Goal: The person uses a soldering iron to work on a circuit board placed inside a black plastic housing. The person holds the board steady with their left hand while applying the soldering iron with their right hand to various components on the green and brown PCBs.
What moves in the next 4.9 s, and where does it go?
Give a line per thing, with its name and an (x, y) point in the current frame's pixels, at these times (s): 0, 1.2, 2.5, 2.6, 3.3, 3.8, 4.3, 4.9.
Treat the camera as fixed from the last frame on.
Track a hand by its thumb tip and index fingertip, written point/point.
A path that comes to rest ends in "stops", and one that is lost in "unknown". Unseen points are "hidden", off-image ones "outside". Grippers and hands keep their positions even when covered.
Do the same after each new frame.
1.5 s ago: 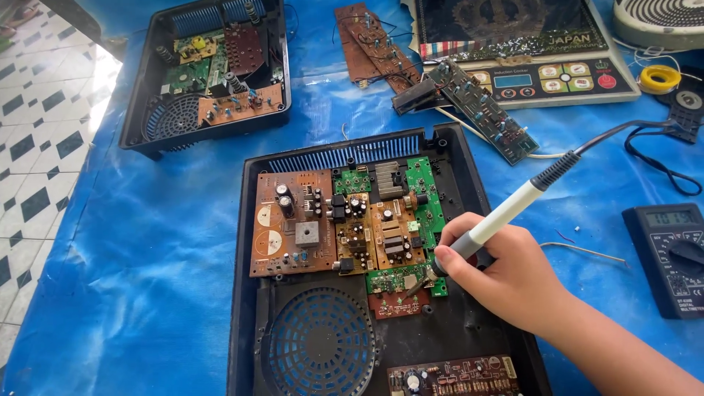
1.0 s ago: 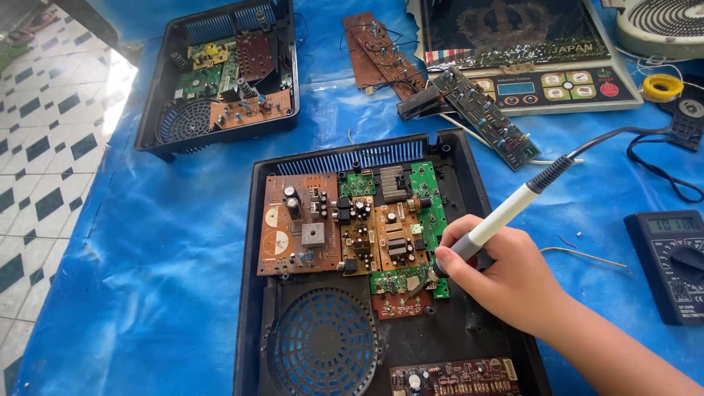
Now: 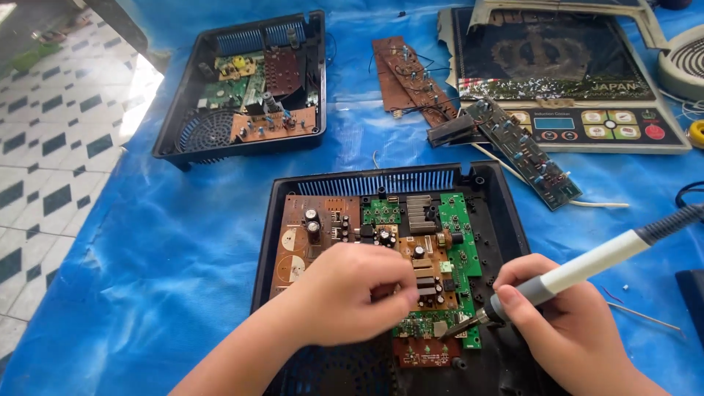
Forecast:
white and gray soldering iron: (569, 275) (576, 312) (580, 326) (582, 324) (580, 323) (580, 328) (564, 362) (579, 357)
left hand: (410, 290)/(405, 305) (413, 335)/(394, 336) (413, 337)/(399, 336) (411, 335)/(395, 335) (410, 336)/(395, 335) (410, 335)/(396, 336) (410, 335)/(391, 335) (410, 335)/(397, 336)
right hand: (505, 288)/(499, 298) (505, 311)/(501, 308) (504, 316)/(501, 310) (505, 312)/(502, 308) (504, 314)/(501, 308) (503, 318)/(500, 312) (490, 340)/(491, 338) (502, 341)/(499, 319)

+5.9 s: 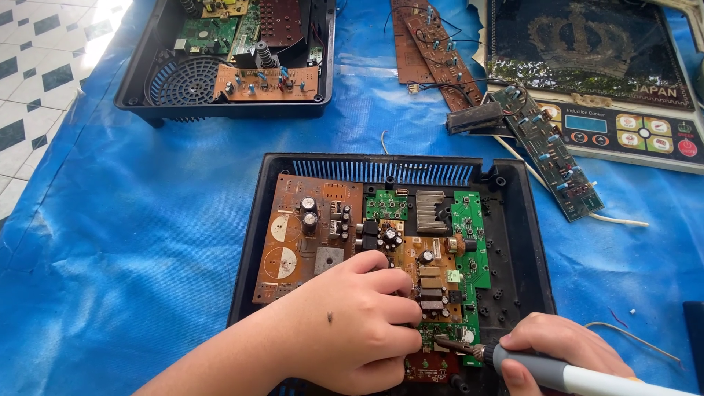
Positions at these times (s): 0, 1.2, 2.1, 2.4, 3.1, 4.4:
right hand: (497, 354)/(498, 333) (505, 359)/(506, 351) stops

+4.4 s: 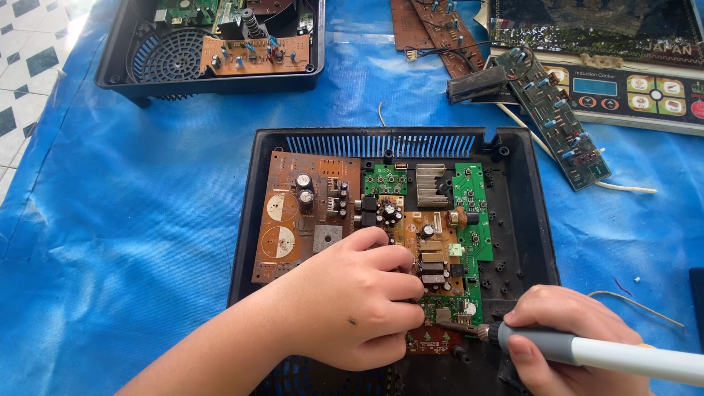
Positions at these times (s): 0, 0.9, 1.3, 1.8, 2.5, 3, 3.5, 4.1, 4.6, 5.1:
left hand: (407, 327)/(392, 326) (408, 324)/(390, 326) (408, 323)/(392, 325) (409, 325)/(394, 326) (410, 326)/(394, 325) (410, 329)/(395, 324) (411, 327)/(398, 325) (409, 324)/(396, 325) (407, 310)/(393, 307) (407, 318)/(391, 314)

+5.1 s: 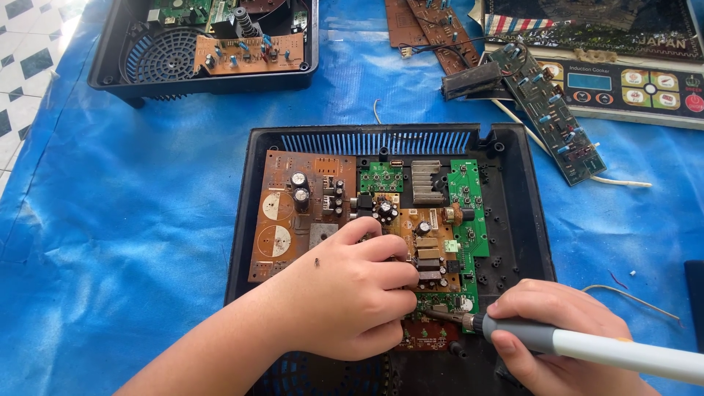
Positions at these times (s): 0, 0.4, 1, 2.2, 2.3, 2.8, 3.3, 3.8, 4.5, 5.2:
white and gray soldering iron: (575, 345) (576, 346) (575, 346) (581, 343) (583, 343) (592, 338) (600, 333) (607, 330) (612, 321) (619, 318)
left hand: (403, 315)/(387, 311) (402, 319)/(389, 317) (403, 320)/(387, 319) (401, 321)/(384, 321) (401, 321)/(384, 320) (399, 319)/(384, 319) (400, 318)/(385, 319) (400, 319)/(384, 319) (402, 310)/(388, 311) (412, 287)/(413, 295)
right hand: (494, 329)/(493, 315) (495, 330)/(493, 315) (494, 332)/(492, 315) (497, 326)/(497, 311) (499, 325)/(499, 310) (507, 321)/(506, 306) (517, 313)/(515, 302) (526, 309)/(527, 299) (536, 301)/(534, 297) (542, 294)/(540, 292)

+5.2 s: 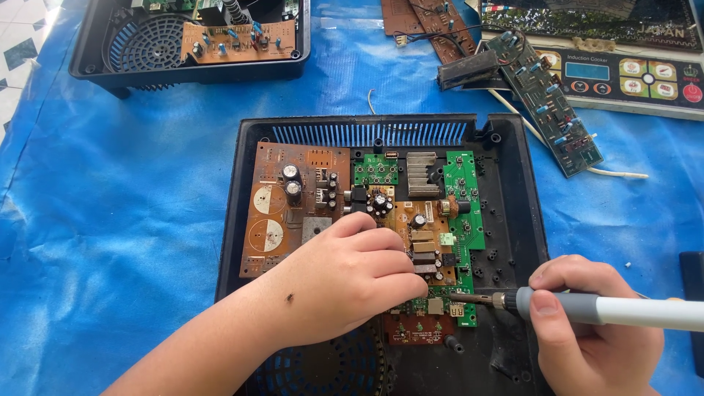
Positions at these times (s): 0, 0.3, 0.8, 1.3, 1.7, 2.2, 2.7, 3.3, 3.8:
white and gray soldering iron: (616, 311) (609, 311) (600, 312) stops
left hand: (407, 282)/(409, 290) (411, 292)/(406, 294) (405, 306)/(387, 310) (404, 321)/(391, 318) (406, 322)/(387, 320) (403, 321)/(390, 323) (402, 321)/(389, 324) (416, 334)/(423, 282) (429, 312)/(426, 305)
right hand: (539, 287)/(537, 286) (532, 290)/(532, 282) (522, 293)/(521, 289) stops

